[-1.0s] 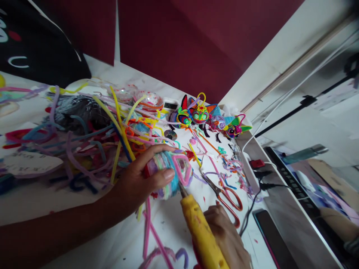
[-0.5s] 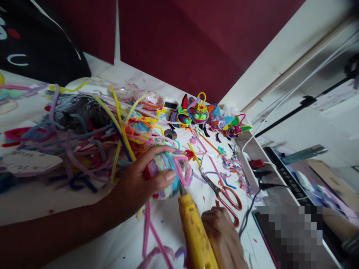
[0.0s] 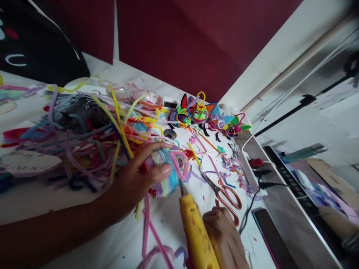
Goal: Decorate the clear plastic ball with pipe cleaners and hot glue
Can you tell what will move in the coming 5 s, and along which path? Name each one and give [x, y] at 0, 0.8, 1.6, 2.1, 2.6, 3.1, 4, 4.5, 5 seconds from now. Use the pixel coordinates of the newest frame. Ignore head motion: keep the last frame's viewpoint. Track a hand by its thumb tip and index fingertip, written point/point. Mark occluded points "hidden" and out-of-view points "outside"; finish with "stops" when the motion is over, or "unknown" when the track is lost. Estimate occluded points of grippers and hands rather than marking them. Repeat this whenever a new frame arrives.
yellow hot glue gun: [197, 235] [197, 237] [200, 235] [202, 234] [234, 227] [189, 220] [196, 241] stops
left hand: [169, 162]/[171, 149] [170, 165]/[171, 152] [171, 164]/[171, 148] [170, 160]/[170, 151] [169, 154]/[169, 146] [169, 154]/[166, 143] [174, 163]/[170, 150] [174, 165]/[170, 150] [179, 174]/[171, 152]
right hand: [204, 233]/[194, 236] [205, 235]/[193, 235] [206, 231]/[197, 239] [205, 230]/[196, 233] [213, 237]/[215, 212] [194, 237]/[195, 219] [192, 209]/[181, 187] [190, 211]/[178, 188] [186, 215]/[174, 191]

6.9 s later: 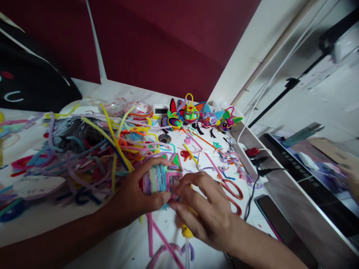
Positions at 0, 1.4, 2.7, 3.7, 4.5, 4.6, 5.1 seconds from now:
clear plastic ball wrapped in colorful pipe cleaners: [160, 185] [161, 189] [166, 205] [159, 214] [158, 212] [158, 212] [160, 207]
left hand: [167, 192]/[167, 168] [168, 196]/[170, 173] [170, 216]/[169, 174] [167, 234]/[163, 188] [161, 233]/[155, 192] [161, 231]/[152, 194] [168, 216]/[160, 195]
right hand: [175, 206]/[173, 192] [173, 207]/[170, 187] [179, 228]/[173, 203] [167, 239]/[165, 215] [168, 238]/[166, 212] [169, 235]/[167, 211] [165, 232]/[168, 204]

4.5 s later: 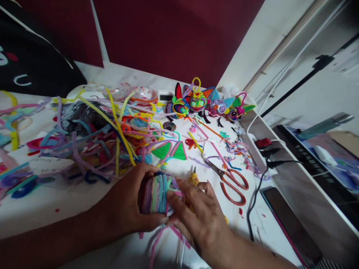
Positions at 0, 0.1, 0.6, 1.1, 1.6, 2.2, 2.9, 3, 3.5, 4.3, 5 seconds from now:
clear plastic ball wrapped in colorful pipe cleaners: [160, 195] [160, 195] [162, 190] [160, 195] [162, 197] [163, 198] [164, 199] [165, 199] [163, 198] stops
left hand: [163, 214]/[158, 176] [164, 212]/[155, 178] [170, 199]/[163, 179] [163, 204]/[165, 172] [164, 205]/[165, 176] [164, 203]/[164, 177] [158, 201]/[163, 177] [159, 201]/[164, 177] [154, 202]/[163, 175] [169, 220]/[165, 175] [164, 210]/[166, 176]
right hand: [170, 218]/[168, 195] [170, 216]/[169, 194] [167, 213]/[170, 188] [166, 212]/[168, 186] [171, 213]/[169, 185] [178, 212]/[171, 188] [189, 201]/[180, 187] [186, 208]/[179, 188] [182, 214]/[174, 188] [179, 213]/[172, 188] [177, 213]/[170, 187]

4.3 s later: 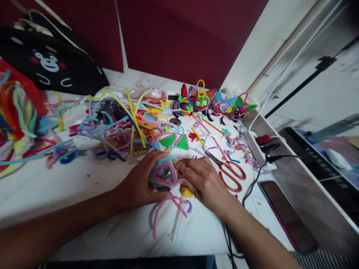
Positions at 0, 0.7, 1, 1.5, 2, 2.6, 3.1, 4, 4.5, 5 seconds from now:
clear plastic ball wrapped in colorful pipe cleaners: [164, 175] [165, 173] [163, 173] [156, 174] [155, 182] [153, 175] [175, 160] [179, 154] [173, 159] [164, 169]
left hand: [170, 192]/[169, 155] [167, 184]/[169, 155] [163, 187]/[165, 152] [155, 191]/[160, 155] [146, 198]/[161, 155] [144, 163]/[165, 158] [167, 148]/[175, 148] [173, 143]/[184, 141] [175, 151]/[178, 144] [165, 181]/[164, 142]
right hand: [178, 181]/[174, 164] [176, 181]/[172, 164] [176, 186]/[173, 163] [183, 182]/[180, 161] [172, 208]/[174, 165] [165, 211]/[175, 158] [180, 180]/[187, 148] [186, 168]/[191, 146] [178, 180]/[187, 152] [174, 190]/[184, 161]

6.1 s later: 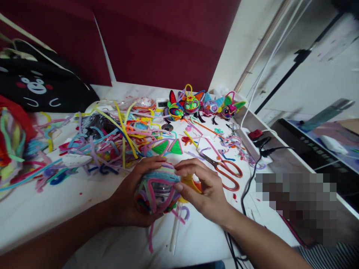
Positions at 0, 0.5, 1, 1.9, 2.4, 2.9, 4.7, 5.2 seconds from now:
clear plastic ball wrapped in colorful pipe cleaners: [158, 190] [158, 190] [159, 191] [152, 183] [150, 179] [148, 173] [150, 181] [149, 181]
yellow hot glue gun: [189, 183] [189, 183] [189, 183] [189, 183] [189, 183] [189, 188] hidden [210, 188]
left hand: [164, 209]/[164, 165] [167, 208]/[164, 176] [165, 207]/[168, 186] [138, 196]/[147, 162] [138, 189]/[146, 158] [134, 186]/[147, 154] [147, 206]/[156, 165] [148, 204]/[156, 165]
right hand: [176, 185]/[174, 178] [175, 187]/[178, 179] [174, 189]/[177, 178] [198, 161]/[190, 167] [215, 153]/[212, 157] [194, 199]/[195, 188] unknown

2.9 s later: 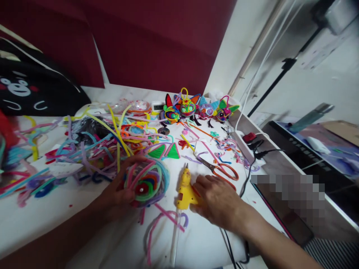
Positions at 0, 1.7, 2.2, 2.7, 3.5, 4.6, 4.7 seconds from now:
clear plastic ball wrapped in colorful pipe cleaners: [145, 182] [147, 190] [147, 190] [147, 189] [150, 189] [153, 198] [153, 199]
yellow hot glue gun: [187, 194] hidden [207, 193] [212, 194] [189, 190] [184, 206] [184, 206]
left hand: [131, 196]/[144, 161] [145, 218]/[154, 173] [146, 215]/[154, 173] [140, 213]/[151, 171] [153, 205]/[152, 177] [157, 211]/[158, 188] [158, 211]/[158, 187]

